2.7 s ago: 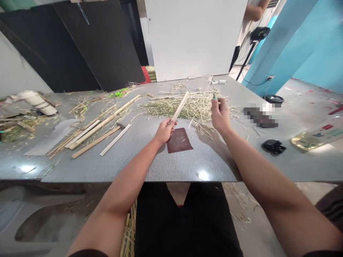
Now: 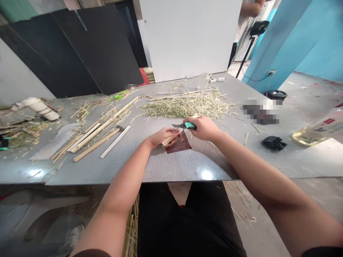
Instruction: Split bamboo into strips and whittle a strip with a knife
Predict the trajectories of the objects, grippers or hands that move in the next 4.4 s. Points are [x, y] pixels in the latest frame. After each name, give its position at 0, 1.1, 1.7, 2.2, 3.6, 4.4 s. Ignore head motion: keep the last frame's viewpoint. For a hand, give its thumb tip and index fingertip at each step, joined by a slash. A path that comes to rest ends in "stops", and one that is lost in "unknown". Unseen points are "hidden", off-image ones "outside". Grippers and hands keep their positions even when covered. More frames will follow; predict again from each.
pale flat bamboo strip: [175, 134] [183, 117] [179, 116] [183, 118] [186, 121] [180, 118]
green and black utility knife: [188, 126] [191, 119] [193, 117] [193, 118] [208, 106] [191, 121]
left hand: [180, 129]/[179, 138] [181, 125]/[179, 132] [177, 123]/[177, 130] [181, 125]/[178, 132] stops
right hand: [190, 129]/[184, 123] [185, 117]/[198, 121] [188, 116]/[197, 120] [185, 118]/[198, 121] [202, 104]/[212, 115] [184, 118]/[195, 125]

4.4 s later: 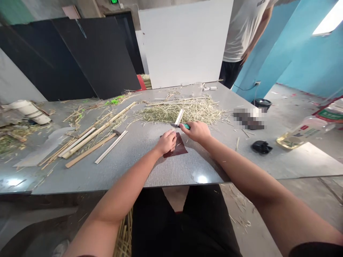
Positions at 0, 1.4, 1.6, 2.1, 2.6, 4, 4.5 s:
pale flat bamboo strip: [177, 124] [180, 125] [174, 121] [176, 122] [180, 127] [182, 129] [183, 130]
green and black utility knife: [186, 126] [210, 113] [189, 123] [183, 129] [196, 118] [199, 116] [202, 115]
right hand: [181, 124]/[191, 131] [203, 108]/[208, 120] [184, 119]/[192, 128] [177, 128]/[187, 132] [191, 116]/[200, 123] [189, 115]/[194, 122] [192, 117]/[197, 120]

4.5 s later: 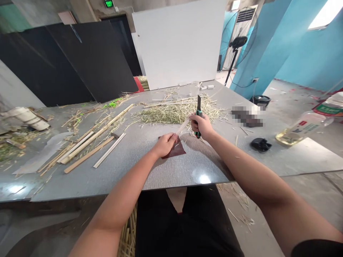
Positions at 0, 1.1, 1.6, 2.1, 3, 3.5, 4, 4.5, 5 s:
green and black utility knife: [199, 115] [196, 118] [196, 119] [194, 120] [191, 121] [195, 119] [193, 119] [191, 120] [196, 117]
right hand: [189, 117]/[195, 119] [187, 119]/[186, 121] [188, 119]/[191, 122] [185, 122]/[189, 123] [182, 125]/[187, 124] [185, 120]/[190, 122] [183, 123]/[190, 125] [181, 123]/[186, 127] [185, 120]/[193, 123]

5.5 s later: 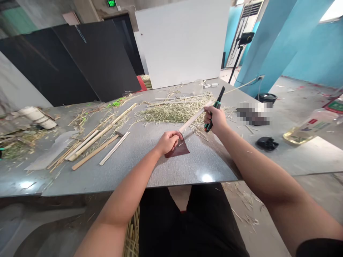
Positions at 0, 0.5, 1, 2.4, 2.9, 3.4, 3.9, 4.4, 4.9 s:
pale flat bamboo strip: [190, 122] [187, 127] [183, 124] [181, 119] [185, 126] [182, 130] [179, 126] [173, 127] [172, 141]
green and black utility knife: [216, 108] [204, 114] [189, 126] [198, 116] [196, 118] [192, 124] [193, 122] [189, 127] [189, 126]
left hand: [179, 136]/[181, 139] [181, 131]/[181, 139] [179, 131]/[178, 138] [178, 127]/[175, 136] [182, 132]/[182, 139] [180, 132]/[177, 140] [180, 128]/[177, 130] [171, 122]/[170, 129] [179, 129]/[177, 134]
right hand: [204, 108]/[207, 111] [193, 115]/[198, 118] [182, 127]/[186, 129] [199, 108]/[198, 122] [186, 119]/[197, 122] [186, 125]/[188, 125] [184, 125]/[190, 127] [180, 130]/[190, 132] [180, 128]/[189, 132]

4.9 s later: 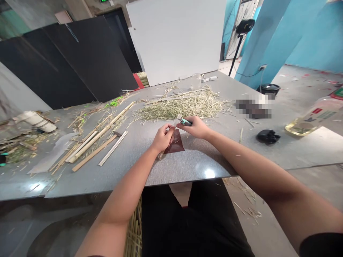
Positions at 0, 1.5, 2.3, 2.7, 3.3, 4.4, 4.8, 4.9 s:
pale flat bamboo strip: [170, 138] [173, 136] [172, 135] [172, 134] [172, 131] [171, 132] stops
green and black utility knife: [186, 123] [185, 125] [186, 124] [185, 124] [188, 120] [186, 120] [191, 118] [197, 112]
left hand: [176, 126]/[175, 132] [182, 132]/[178, 136] [180, 132]/[178, 135] [180, 131]/[177, 136] [179, 129]/[179, 132] [178, 130]/[176, 134] [178, 131]/[177, 135] [178, 133]/[175, 137]
right hand: [176, 126]/[186, 128] [175, 126]/[187, 131] [176, 126]/[189, 130] [176, 126]/[190, 129] [179, 121]/[193, 123] [179, 121]/[192, 123] [182, 120]/[195, 122] [191, 111]/[204, 117]

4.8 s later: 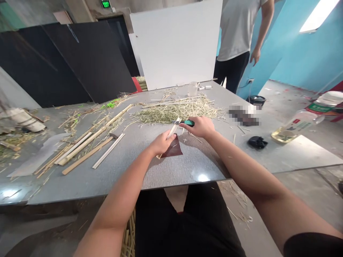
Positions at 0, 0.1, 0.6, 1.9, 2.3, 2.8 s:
green and black utility knife: [188, 123] [194, 117] [194, 115] [183, 128] [196, 115] [184, 125]
right hand: [180, 124]/[192, 126] [189, 116]/[200, 122] [188, 114]/[193, 118] [176, 129]/[183, 131] [190, 115]/[197, 122] [177, 126]/[184, 129]

